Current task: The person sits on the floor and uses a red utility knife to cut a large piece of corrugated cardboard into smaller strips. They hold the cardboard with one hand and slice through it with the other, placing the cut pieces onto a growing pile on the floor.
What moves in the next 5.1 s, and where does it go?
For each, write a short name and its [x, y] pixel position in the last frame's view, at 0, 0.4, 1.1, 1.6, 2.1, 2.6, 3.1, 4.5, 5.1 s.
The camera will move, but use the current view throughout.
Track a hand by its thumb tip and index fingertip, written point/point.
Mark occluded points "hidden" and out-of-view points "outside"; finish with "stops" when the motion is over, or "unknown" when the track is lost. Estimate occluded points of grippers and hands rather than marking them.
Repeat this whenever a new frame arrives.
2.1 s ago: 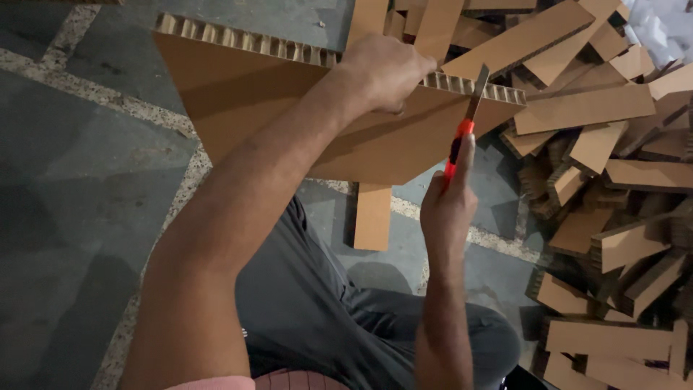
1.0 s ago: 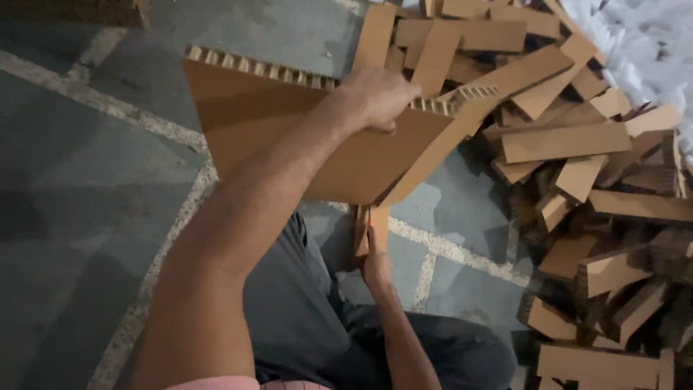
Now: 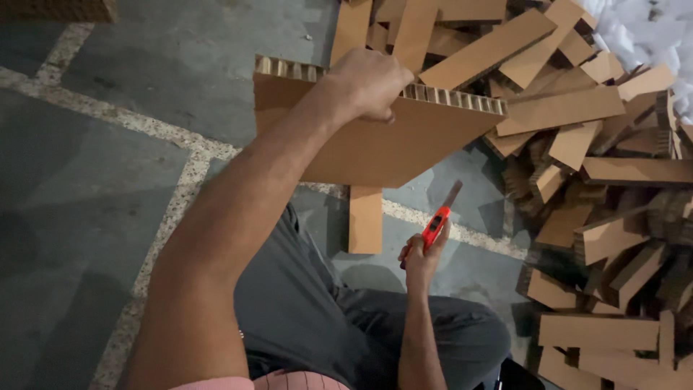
red utility knife: [436, 224] [448, 195] [438, 141] [402, 159] [368, 213] [446, 216] [433, 182] [355, 212] [382, 229]
honeycomb cardboard panel: [368, 130] [369, 127] [363, 126] [363, 127] [343, 124] [381, 143] [383, 135] [368, 135] [367, 132]
cardboard strip: hidden hidden hidden hidden hidden hidden hidden [431, 132] [322, 49]
left hand: [386, 120]/[389, 89] [389, 120]/[393, 85] [387, 115]/[394, 83] [389, 116]/[395, 82] [391, 114]/[400, 80] [418, 128]/[426, 108] [394, 125]/[392, 97] [408, 123]/[408, 98] [406, 118]/[416, 87]
right hand: [417, 237]/[449, 217] [425, 216]/[457, 193] [431, 176]/[457, 141] [401, 191]/[421, 161] [369, 233]/[377, 207] [429, 231]/[463, 209] [420, 206]/[448, 176] [362, 236]/[362, 204] [381, 246]/[386, 231]

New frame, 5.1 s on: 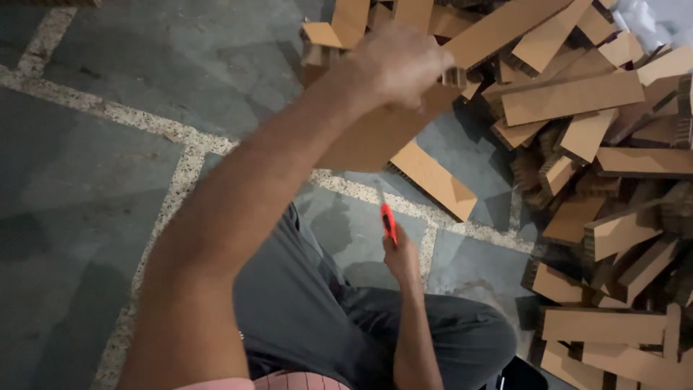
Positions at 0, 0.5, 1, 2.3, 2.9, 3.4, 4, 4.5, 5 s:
red utility knife: [389, 221] [360, 225] [360, 225] [360, 225] [360, 225] [350, 238] [397, 239] [431, 190] [427, 129]
honeycomb cardboard panel: [374, 121] [352, 121] [346, 116] [341, 118] [331, 118] [345, 109] [397, 116] [402, 121] [396, 115]
flat cardboard strip: [433, 181] [433, 181] [433, 181] [428, 164] [375, 162] [352, 190] stops
cardboard strip: [322, 36] [322, 36] [342, 43] [608, 16] stops
left hand: [415, 106]/[426, 73] [382, 112]/[389, 83] [377, 114]/[382, 97] [368, 113]/[369, 95] [362, 113]/[361, 84] [357, 99]/[351, 48] [406, 96]/[415, 62] [402, 106]/[415, 77] [392, 98]/[397, 69]
right hand: [386, 237]/[391, 222] [372, 229]/[380, 217] [373, 153]/[376, 148] [424, 196]/[442, 170] [369, 208]/[382, 192] [355, 255]/[356, 243] [392, 261]/[389, 249] [412, 218]/[441, 191] [416, 169]/[440, 130]

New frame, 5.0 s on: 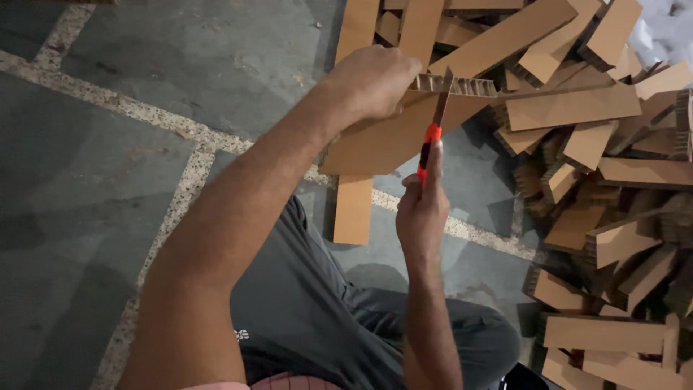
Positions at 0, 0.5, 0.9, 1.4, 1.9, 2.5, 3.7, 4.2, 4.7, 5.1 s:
red utility knife: [430, 146] [428, 144] [427, 144] [429, 141] [427, 124] [381, 180] [363, 242] stops
honeycomb cardboard panel: [398, 126] [398, 124] [397, 126] [399, 126] [398, 126] [399, 127] [376, 141] [369, 137] [307, 125] [302, 155]
cardboard strip: hidden hidden hidden hidden hidden hidden [434, 60] [334, 52] [399, 90] [512, 114]
left hand: [395, 109]/[400, 81] [395, 110]/[396, 78] [398, 109]/[402, 75] [399, 108]/[405, 73] [400, 99]/[404, 80] [400, 114]/[401, 82] [394, 119]/[422, 97] [383, 119]/[405, 102] [298, 118]/[297, 76] [251, 97]/[245, 75]
right hand: [418, 180]/[442, 142] [419, 179]/[442, 139] [418, 179]/[441, 142] [422, 178]/[445, 139] [420, 163]/[447, 120] [373, 206]/[389, 173] [385, 218]/[399, 201] [364, 144]/[371, 124] [398, 158]/[404, 150] [479, 220]/[479, 218]

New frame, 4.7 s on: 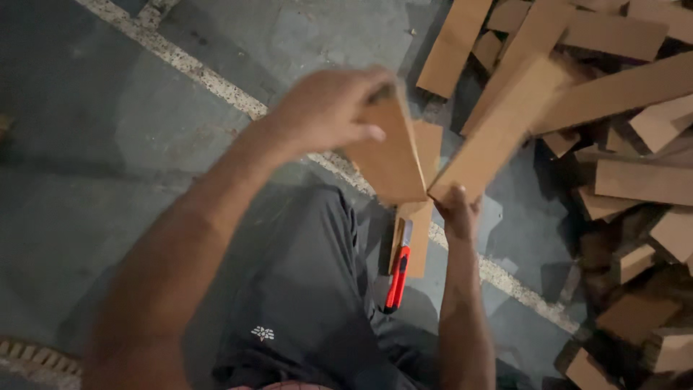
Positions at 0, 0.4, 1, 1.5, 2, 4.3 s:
honeycomb cardboard panel: [390, 146] [375, 182] [408, 271] [372, 299] [450, 269] hidden
cardboard strip: [498, 130] [628, 188] [483, 244] [407, 277] [483, 258] hidden
left hand: [384, 138]/[394, 93] [336, 102]/[334, 77] [382, 148]/[376, 145] [340, 149]/[356, 158] [331, 142]/[346, 141] [304, 27]/[301, 20]
right hand: [458, 187]/[466, 180] [533, 277]/[532, 273] [478, 312]/[473, 300] [418, 324]/[418, 296] [458, 321]/[460, 306] [404, 270]/[429, 245]

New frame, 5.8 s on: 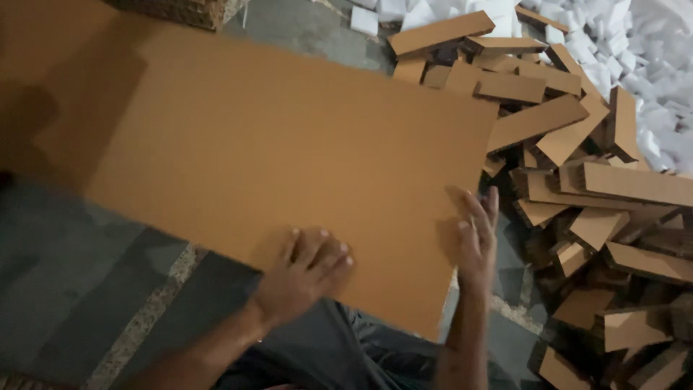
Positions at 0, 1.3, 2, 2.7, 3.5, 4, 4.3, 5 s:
red utility knife: hidden [346, 277] [365, 270] [382, 274] [468, 213] [471, 197] [440, 216] [435, 275]
long honeycomb cardboard sheet: [249, 157] [290, 127] [292, 133] [295, 135] [297, 134] [298, 135] [297, 136] [287, 133]
left hand: [331, 284]/[350, 260] [395, 163]/[397, 137] [401, 170]/[404, 145] [423, 172]/[420, 150] [429, 173]/[434, 150] [429, 172]/[432, 148] [430, 170]/[428, 145] [432, 173]/[432, 149]
right hand: [466, 223]/[467, 198] [349, 297]/[358, 284] [360, 292]/[373, 273] [373, 293]/[379, 286] [451, 246]/[475, 218] [454, 229]/[480, 201] [422, 241]/[446, 220] [428, 282]/[441, 266]

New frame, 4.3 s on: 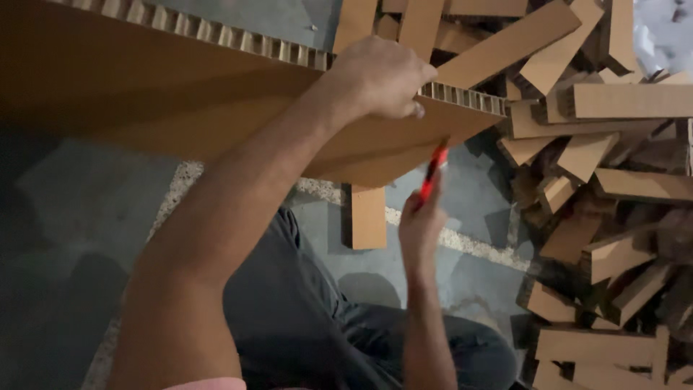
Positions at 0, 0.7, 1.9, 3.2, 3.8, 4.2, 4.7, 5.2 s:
red utility knife: [435, 170] [435, 228] [400, 202] [429, 235] [387, 228] [392, 228] [427, 236] [450, 170]
long honeycomb cardboard sheet: [244, 95] [230, 92] [270, 100] [267, 104] [239, 105] [238, 109] [242, 106] [248, 100]
thin cardboard strip: hidden [457, 234] [454, 191] [560, 66] stops
left hand: [418, 117]/[413, 83] [421, 119]/[420, 87] [402, 114]/[401, 88] [393, 124]/[383, 92] [398, 124]/[391, 93] [404, 126]/[392, 99] [414, 126]/[408, 97] [416, 120]/[419, 87]
right hand: [418, 196]/[443, 169] [429, 233]/[442, 215] [393, 209]/[404, 197] [412, 250]/[422, 234] [373, 234]/[386, 227] [376, 234]/[388, 228] [406, 246]/[428, 233] [432, 200]/[463, 168]

